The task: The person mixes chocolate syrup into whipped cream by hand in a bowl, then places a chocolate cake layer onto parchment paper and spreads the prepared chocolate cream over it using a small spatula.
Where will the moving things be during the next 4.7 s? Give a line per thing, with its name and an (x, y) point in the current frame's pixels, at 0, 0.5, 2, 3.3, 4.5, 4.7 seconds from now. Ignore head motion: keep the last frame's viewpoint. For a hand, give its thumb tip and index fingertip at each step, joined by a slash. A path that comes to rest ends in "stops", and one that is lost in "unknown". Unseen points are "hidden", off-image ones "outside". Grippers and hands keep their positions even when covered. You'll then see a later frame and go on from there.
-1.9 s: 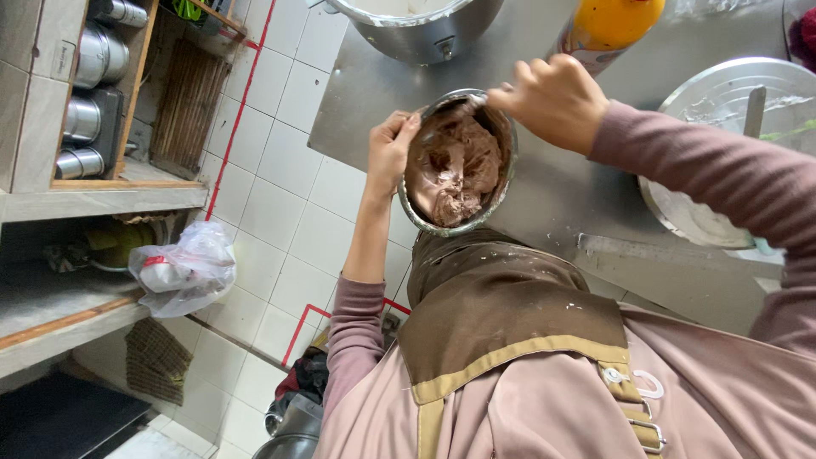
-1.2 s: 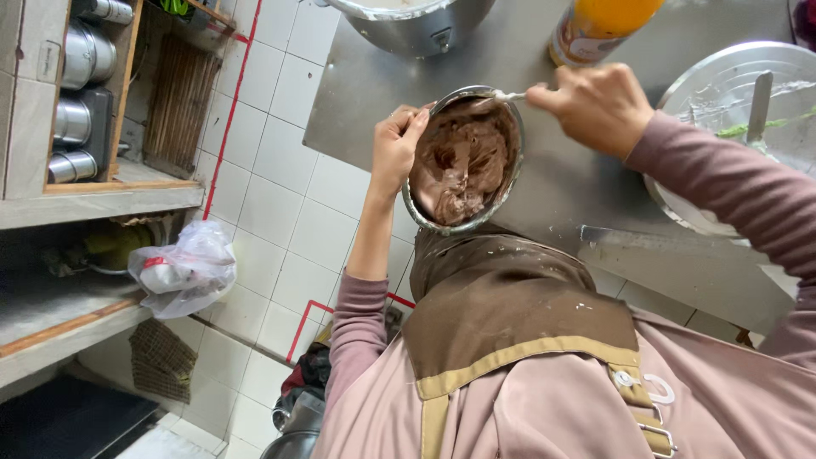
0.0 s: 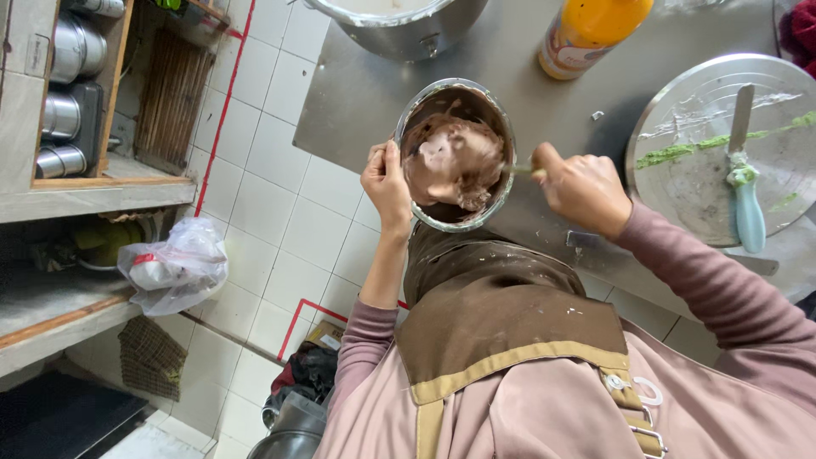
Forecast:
small steel bowl of chocolate cream: (455, 156) (460, 147) (459, 149) (458, 144) (448, 128) (448, 128)
green-handled mixing spoon: (525, 171) (495, 191) (521, 149) (502, 172) (498, 166) (498, 166)
white parchment paper sheet: (788, 261) (788, 261) (788, 261) (788, 261) (756, 226) (769, 230)
left hand: (392, 144)/(406, 150) (392, 140)/(406, 149) (390, 151)/(404, 153) (382, 153)/(394, 151) (733, 247)/(775, 221) (728, 231)/(771, 201)
right hand: (535, 180)/(538, 173) (518, 193)/(511, 190) (532, 156)/(543, 160) (518, 185)/(531, 180) (766, 256)/(806, 271) (784, 265)/(808, 273)

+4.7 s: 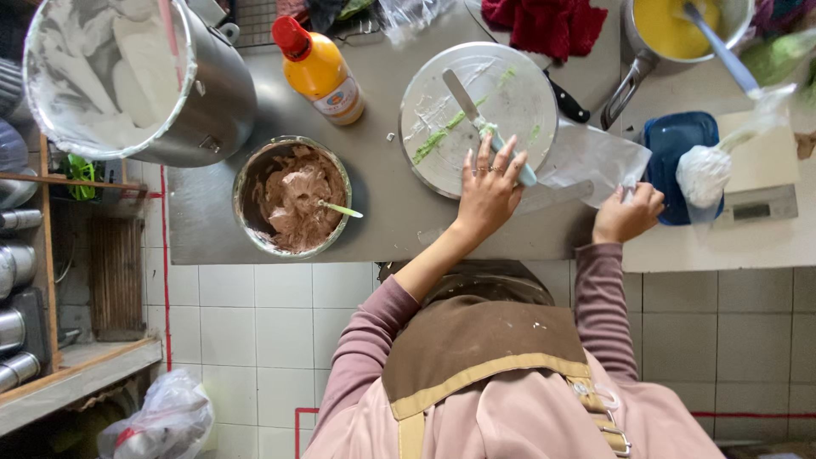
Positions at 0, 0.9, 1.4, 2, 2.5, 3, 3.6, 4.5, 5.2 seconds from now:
blue-handled palette knife: (486, 128) (267, 226) (278, 212) stops
white parchment paper sheet: (593, 163) (469, 121) (473, 127) (484, 117) (479, 116) (490, 62) (498, 109) (476, 121) (441, 148)
left hand: (518, 186)/(525, 153) (316, 231)/(307, 222) (349, 218)/(337, 211) (432, 170)/(412, 162) (415, 158)/(403, 151) (396, 120)/(391, 114) (392, 135)/(403, 129) (406, 153)/(410, 147) (310, 198)/(332, 185)
right hand: (618, 186)/(636, 186) (520, 135)/(558, 87) (536, 116)/(571, 67) (547, 93)/(586, 42) (559, 101)/(561, 98) (600, 49)/(604, 39) (594, 72)/(590, 68) (558, 102)/(555, 90) outside

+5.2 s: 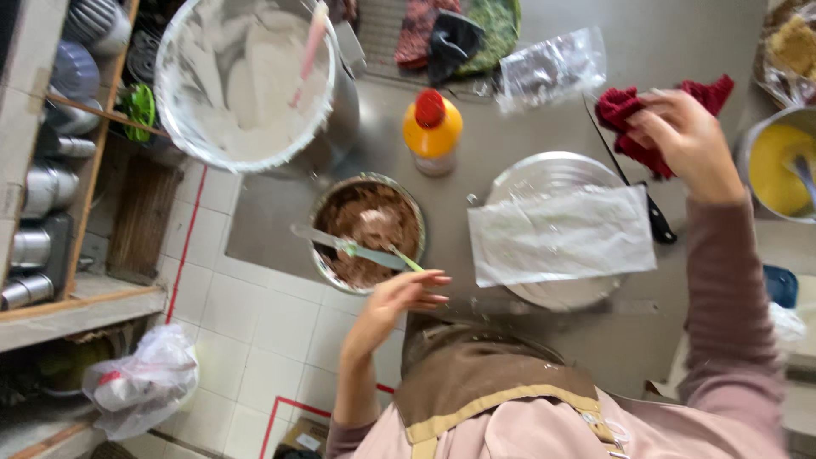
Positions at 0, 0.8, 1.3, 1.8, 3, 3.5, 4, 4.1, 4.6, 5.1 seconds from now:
stack of chocolate cake layers: (342, 10) (310, 8) (312, 5) (312, 5) (560, 79) (550, 94) stops
thin chocolate cake layer: hidden hidden hidden hidden hidden (579, 67) (596, 90) (601, 97) (530, 213) (573, 248)
left hand: (410, 282)/(430, 270) (275, 259)/(278, 252) (278, 254)/(278, 248) (278, 245)/(278, 242) (279, 240)/(281, 235) (268, 246)/(274, 239) (257, 228)/(256, 212) (352, 221)/(345, 188) (508, 194)/(523, 184) (535, 234)/(540, 224)
right hand: (646, 117)/(643, 102) (335, 29)/(353, 19) (337, 26)/(348, 20) (328, 15)/(337, 11) (583, 79)/(609, 66) (540, 87)/(557, 80) unknown

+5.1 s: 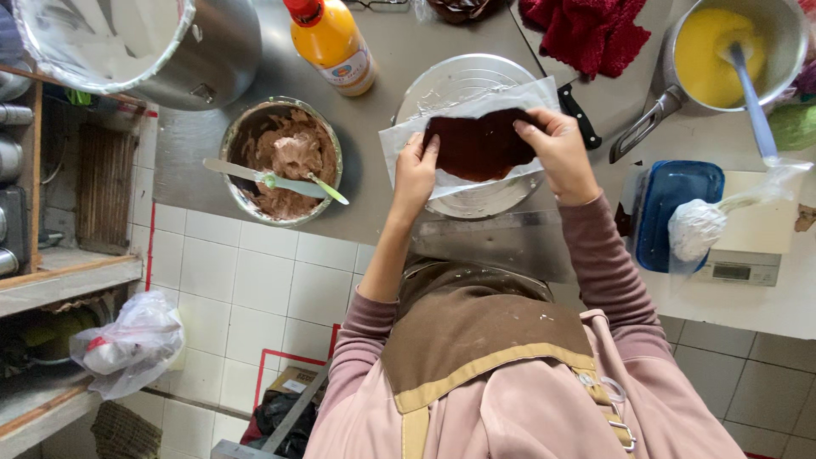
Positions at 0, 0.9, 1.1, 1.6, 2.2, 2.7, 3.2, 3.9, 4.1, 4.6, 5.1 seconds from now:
thin chocolate cake layer: (479, 145) (470, 154) (469, 141) outside outside outside outside hidden hidden hidden hidden
left hand: (437, 134)/(444, 124) (423, 157)/(423, 158) (417, 146)/(417, 148) (406, 123)/(409, 114) (400, 121)/(405, 116) (401, 117)/(405, 112) (400, 116)/(406, 111) (400, 112)/(406, 108) (402, 113)/(406, 108) outside outside/(429, 7)
right hand: (517, 125)/(510, 119) (516, 139)/(510, 129) (518, 121)/(510, 111) outside outside outside outside outside outside outside outside

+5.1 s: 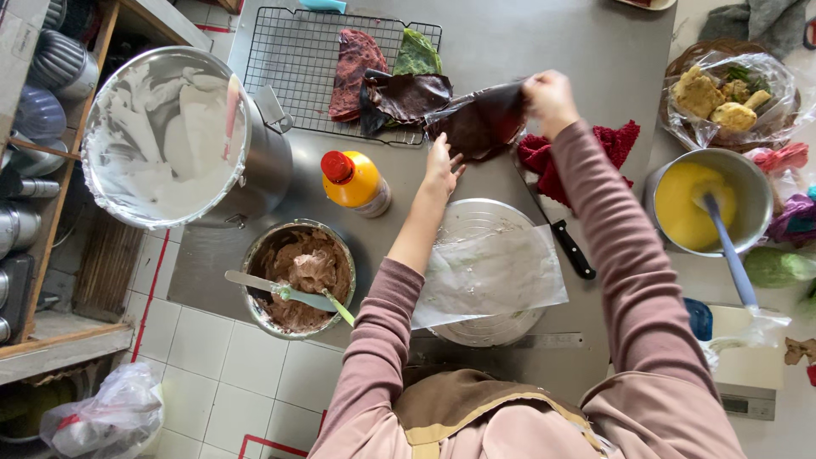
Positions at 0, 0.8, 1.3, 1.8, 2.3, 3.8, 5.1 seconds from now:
white parchment paper sheet: (487, 277) (487, 277) (487, 277) (487, 277) (464, 287) (461, 279) (464, 278)
thin chocolate cake layer: (479, 121) (470, 180) (468, 294) (467, 300) (465, 293) (455, 277) (459, 276)
left hand: (444, 129)/(447, 137) (431, 166)/(468, 158) (436, 288)/(453, 265) (416, 288)/(416, 280) (418, 286)/(412, 281) (409, 251)/(403, 247) (395, 252)/(391, 243)
right hand: (527, 81)/(526, 83) (472, 216)/(464, 203) (520, 278)/(495, 268) (505, 289)/(507, 277) (507, 276)/(512, 263) (504, 278)/(516, 271) (530, 281)/(541, 274)

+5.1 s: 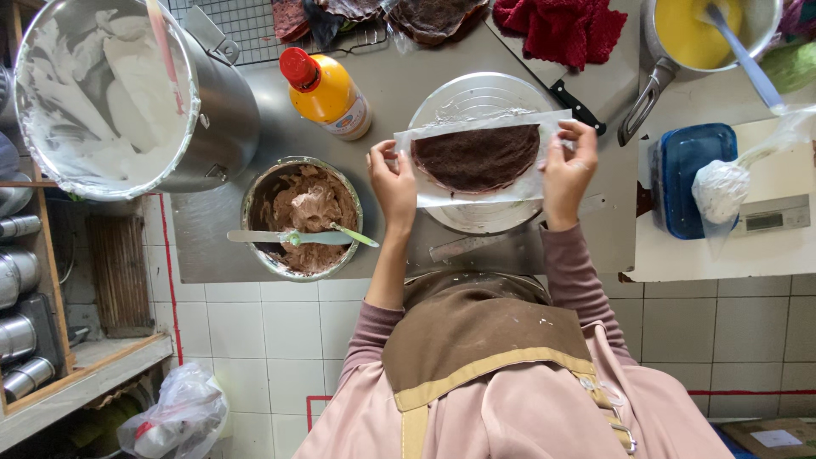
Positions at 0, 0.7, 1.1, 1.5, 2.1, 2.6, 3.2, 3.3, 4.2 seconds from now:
left hand: (403, 153)/(395, 146) (401, 159)/(397, 167) (392, 165)/(385, 154) (474, 174)/(459, 133) (468, 212)/(417, 140) (433, 216)/(398, 179) (297, 279)/(267, 280) (299, 276)/(263, 278) (295, 273)/(259, 273)
right hand: (552, 137)/(563, 124) (569, 147)/(574, 155) (580, 150)/(582, 142) (480, 169)/(496, 128) (508, 185)/(546, 117) (507, 177)/(546, 129) (346, 243)/(337, 232) (349, 238)/(343, 228) (310, 235)/(317, 230)

